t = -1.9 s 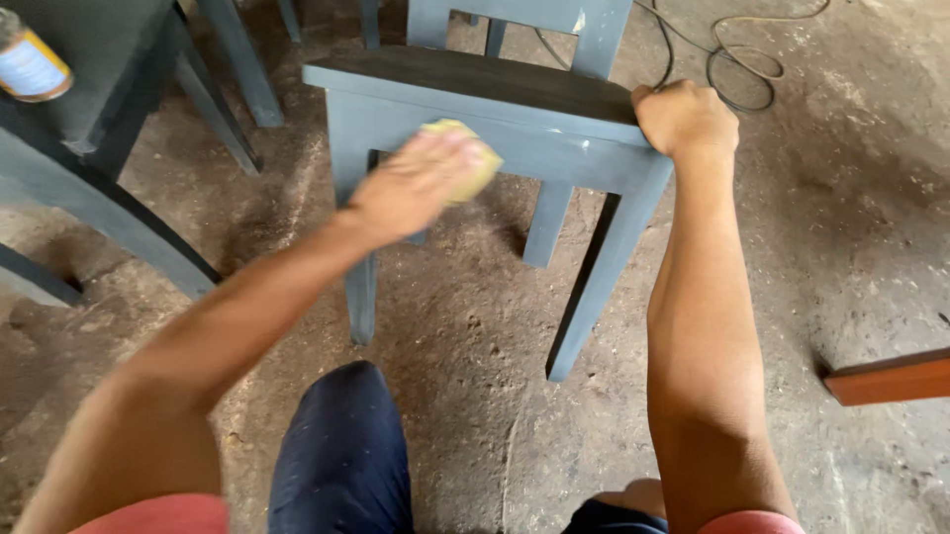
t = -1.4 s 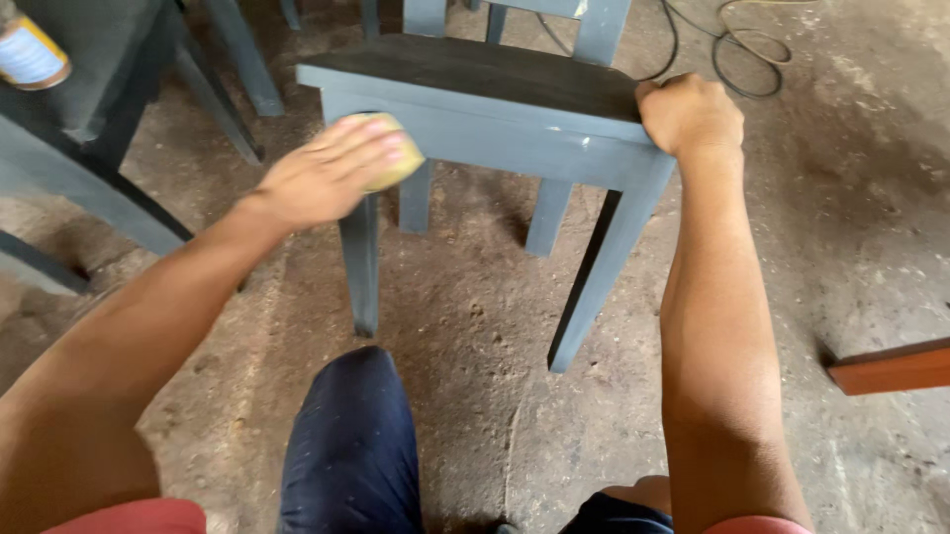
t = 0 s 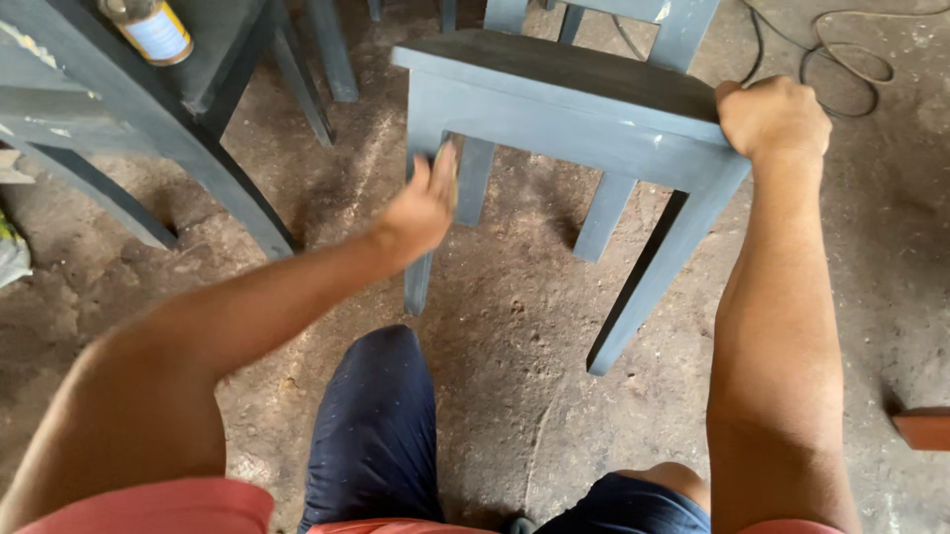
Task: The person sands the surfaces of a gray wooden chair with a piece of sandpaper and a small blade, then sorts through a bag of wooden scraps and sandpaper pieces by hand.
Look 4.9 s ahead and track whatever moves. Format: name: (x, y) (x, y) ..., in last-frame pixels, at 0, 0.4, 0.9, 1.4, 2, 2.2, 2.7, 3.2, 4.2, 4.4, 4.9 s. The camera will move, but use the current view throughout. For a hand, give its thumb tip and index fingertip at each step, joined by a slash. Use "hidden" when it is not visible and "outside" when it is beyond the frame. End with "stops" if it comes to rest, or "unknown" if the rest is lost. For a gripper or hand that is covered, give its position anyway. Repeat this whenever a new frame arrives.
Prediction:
gray wooden chair: (572, 107) (573, 106) (567, 110) (561, 104) (550, 122) (551, 110) (555, 98) (567, 90) stops
worn yellow-backed sandpaper: (447, 166) (447, 172) (659, 206) (667, 241) (625, 284) (675, 211) (645, 141) (648, 151) (596, 106) (586, 89) (585, 117)
left hand: (420, 225)/(445, 187) (421, 221)/(442, 184) (654, 228)/(652, 202) (655, 273)/(654, 239) (634, 277)/(637, 252) (675, 225)/(683, 213) (618, 189)/(651, 164) (625, 181)/(645, 154) (562, 95)/(572, 99) (589, 90)/(603, 65) (590, 111)/(595, 115)
right hand: (735, 83)/(759, 104) (738, 85)/(758, 105) (744, 89)/(764, 105) (747, 84)/(760, 101) (733, 88)/(743, 103) (736, 86)/(744, 100) (736, 84)/(744, 102) (731, 85)/(744, 104) stops

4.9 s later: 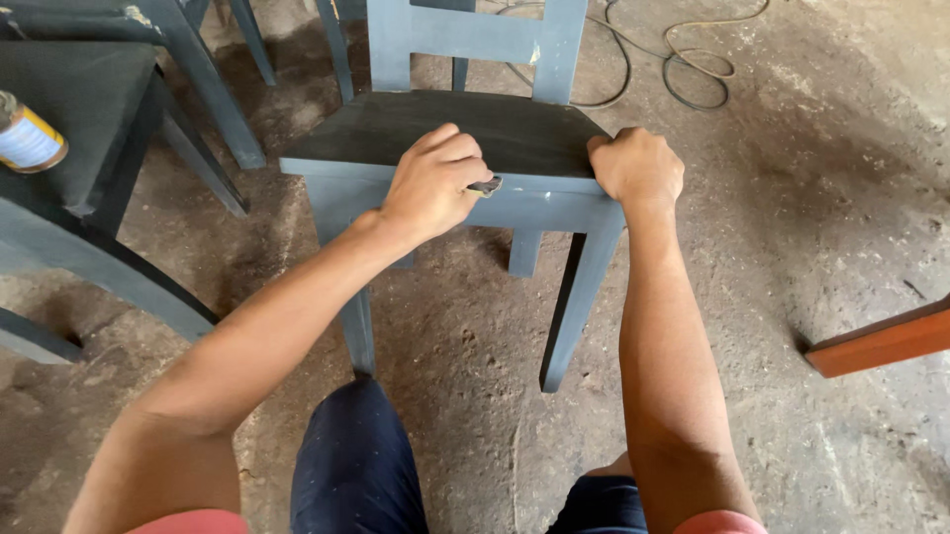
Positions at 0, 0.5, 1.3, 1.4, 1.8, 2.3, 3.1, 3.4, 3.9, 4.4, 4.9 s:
gray wooden chair: (460, 156) (456, 152) (458, 148) (461, 148) (467, 152) (481, 126) (485, 132) (481, 135) (464, 129) (471, 135) (476, 138)
worn yellow-backed sandpaper: (484, 185) (510, 203) (474, 200) (504, 202) (490, 205) (485, 150) (478, 66) (468, 76) (623, 139) (484, 168) (581, 178)
left hand: (487, 179)/(493, 182) (503, 187)/(502, 188) (478, 184)/(475, 186) (506, 183)/(497, 186) (488, 185)/(474, 188) unknown
right hand: (604, 140)/(617, 152) (603, 141)/(618, 154) (606, 139)/(622, 151) (606, 142)/(622, 152) (608, 141)/(626, 153) (624, 97)/(649, 109) (430, 177)/(441, 135) (480, 108)/(487, 25) (593, 146)/(597, 129) (506, 195)/(496, 161) (575, 164)/(567, 159)

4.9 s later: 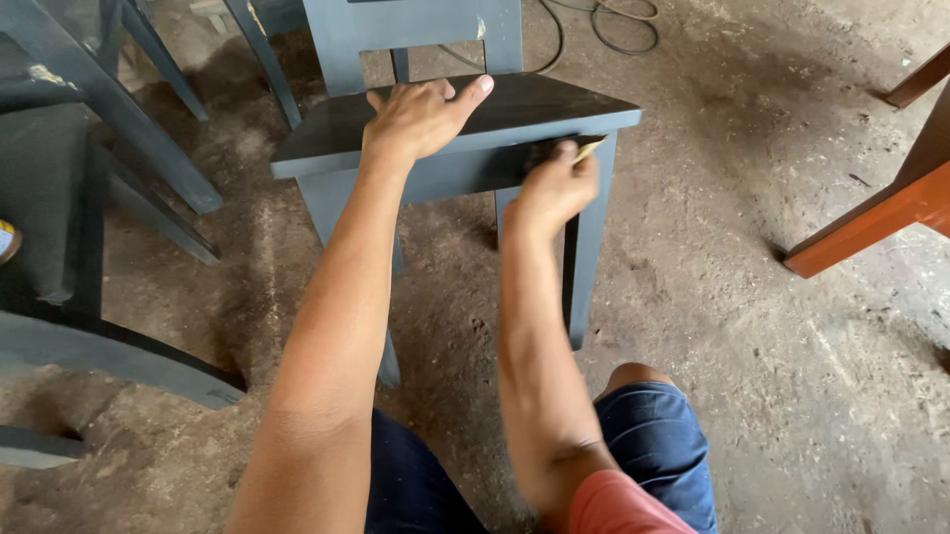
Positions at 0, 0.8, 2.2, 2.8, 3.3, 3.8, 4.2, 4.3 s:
gray wooden chair: (453, 136) (455, 106) outside stops
worn yellow-backed sandpaper: (576, 153) (529, 96) hidden hidden hidden hidden hidden hidden
left hand: (485, 81)/(446, 105) (496, 172)/(469, 112) unknown
right hand: (568, 141)/(558, 138) (544, 107)/(540, 96) unknown

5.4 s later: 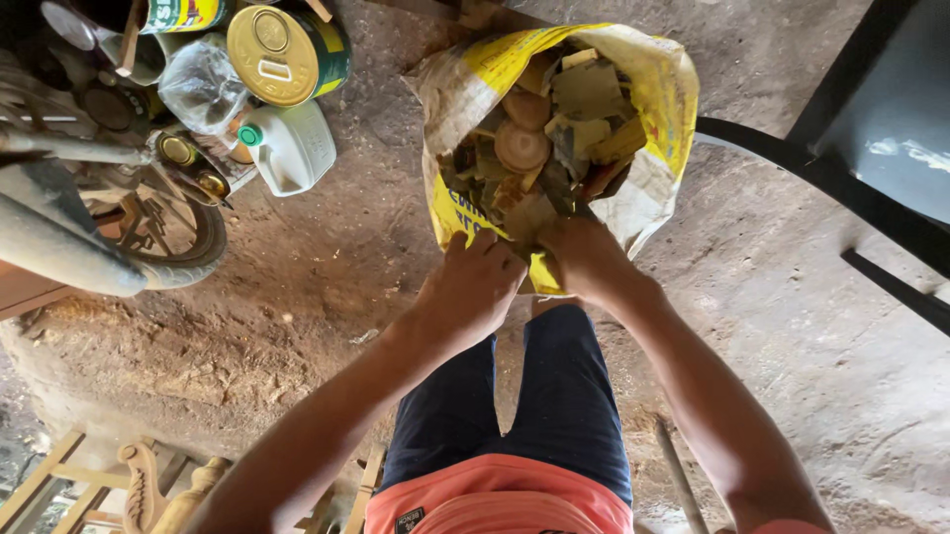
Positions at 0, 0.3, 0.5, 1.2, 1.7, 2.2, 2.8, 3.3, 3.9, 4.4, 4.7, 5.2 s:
worn yellow-backed sandpaper: hidden hidden hidden (474, 225) (487, 231) (486, 268) (492, 304) (515, 289) (521, 289) (492, 290) stops
yellow and white sack of scraps: (557, 156) (557, 165) (545, 170) (545, 185) (556, 198) (556, 198) (556, 198) (556, 198) (556, 198) (556, 198) (561, 194) (555, 203)
gray square sandpaper piece: hidden hidden hidden hidden hidden (579, 201) (513, 233) (563, 200) (545, 213) (562, 185) hidden hidden
left hand: (513, 286)/(511, 272) (502, 277)/(499, 267) (496, 276)/(492, 270) (453, 215)/(465, 224) (460, 215)/(470, 224) (490, 208)/(482, 207) (511, 222)/(496, 236) (554, 226)/(515, 174) (525, 220)/(518, 226) (495, 220)/(486, 226) (512, 232)/(470, 180) (509, 232)/(485, 196)
right hand: (547, 249)/(543, 242) (535, 229)/(534, 206) (547, 148)/(580, 101) (534, 287)/(527, 274) (551, 235)/(542, 215) (576, 208)/(571, 195) (543, 153)/(550, 117) (569, 199)/(561, 190) (567, 204)/(552, 215) (578, 207)/(571, 185) (560, 129)/(571, 114) (520, 259)/(528, 249)

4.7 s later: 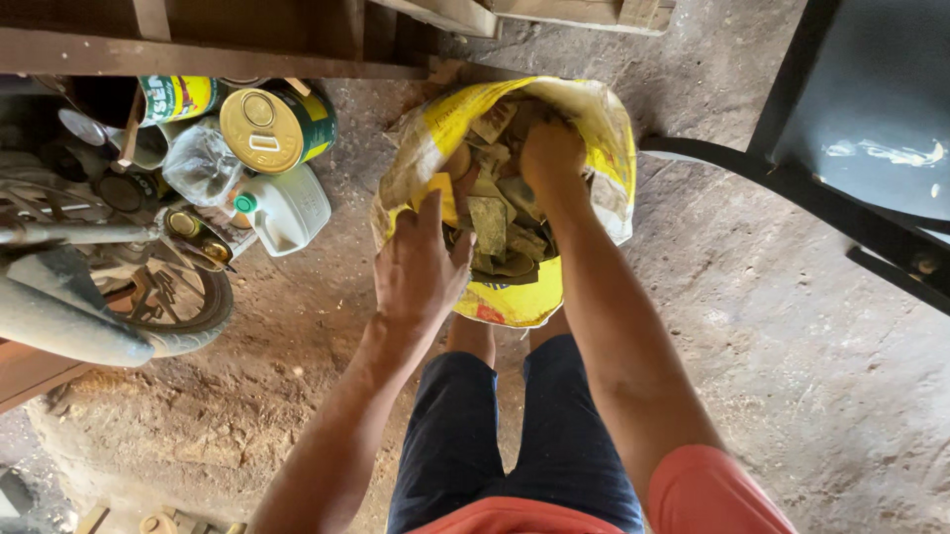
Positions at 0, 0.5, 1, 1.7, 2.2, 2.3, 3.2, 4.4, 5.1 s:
worn yellow-backed sandpaper: (454, 291) (457, 290) (460, 289) (495, 277) (466, 299) (468, 299) hidden hidden (451, 228)
yellow and white sack of scraps: (508, 196) (506, 207) (510, 202) (509, 205) (518, 219) (525, 215) (477, 159) (506, 169) (526, 190)
left hand: (467, 236)/(423, 191) (465, 236)/(440, 205) (469, 233)/(443, 188) (500, 276)/(499, 246) (478, 235)/(479, 234) (476, 234)/(469, 223) (445, 211)/(448, 205) (527, 181)/(533, 148) (466, 177)/(465, 167)
right hand: (527, 146)/(536, 131) (491, 267)/(499, 258) (545, 151)/(550, 150) (512, 253)/(500, 229) (553, 188)/(555, 176) (562, 183)/(565, 172) (489, 284)/(481, 243) (514, 308)/(502, 292) (550, 243)/(556, 240)

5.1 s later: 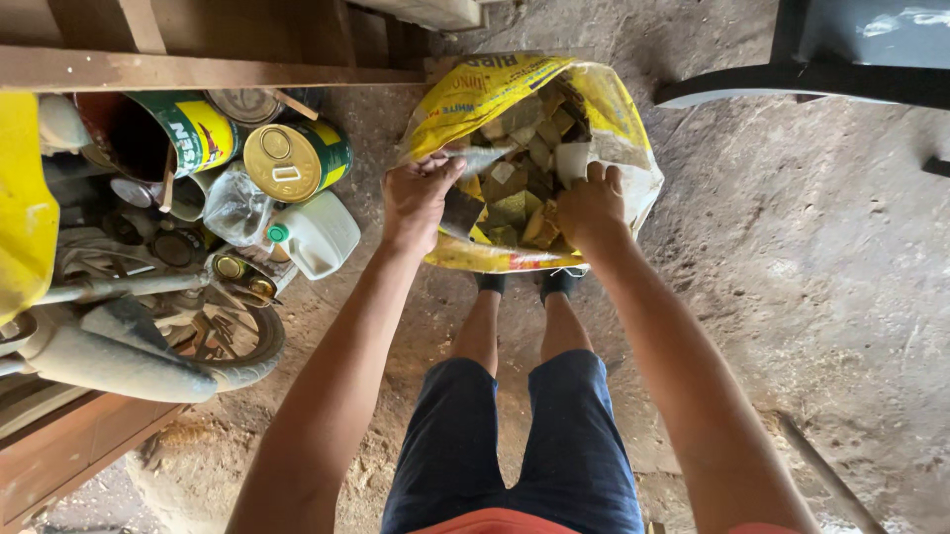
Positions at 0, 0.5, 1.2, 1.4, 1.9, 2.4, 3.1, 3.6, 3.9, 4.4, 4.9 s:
worn yellow-backed sandpaper: (460, 215) (458, 229) (452, 225) (461, 232) (454, 294) hidden hidden hidden hidden hidden hidden
yellow and white sack of scraps: (531, 163) (528, 164) (450, 152) stops
scuffed blue-gray sandpaper piece: (478, 159) (478, 174) (454, 162) (480, 165) (502, 204) (402, 286) (372, 288) (472, 201) (518, 256) hidden hidden
dark sandpaper piece with ochre backing: hidden hidden (558, 183) (560, 192) (509, 239) (443, 291) (536, 317) (673, 459) (788, 533) outside outside
left hand: (464, 161)/(461, 151) (463, 162)/(457, 151) (434, 147)/(434, 170) (442, 155)/(443, 185) (464, 210)/(450, 231) (426, 281)/(413, 275) (401, 282)/(360, 239) (455, 213)/(444, 190) (564, 310)/(562, 269) outside outside
right hand: (569, 212)/(574, 208) (570, 218)/(571, 203) (580, 192)/(578, 183) (577, 195)/(580, 173) (537, 215)/(539, 206) (485, 301)/(485, 304) (509, 337)/(507, 328) (653, 468)/(659, 462) outside/(755, 520) outside outside

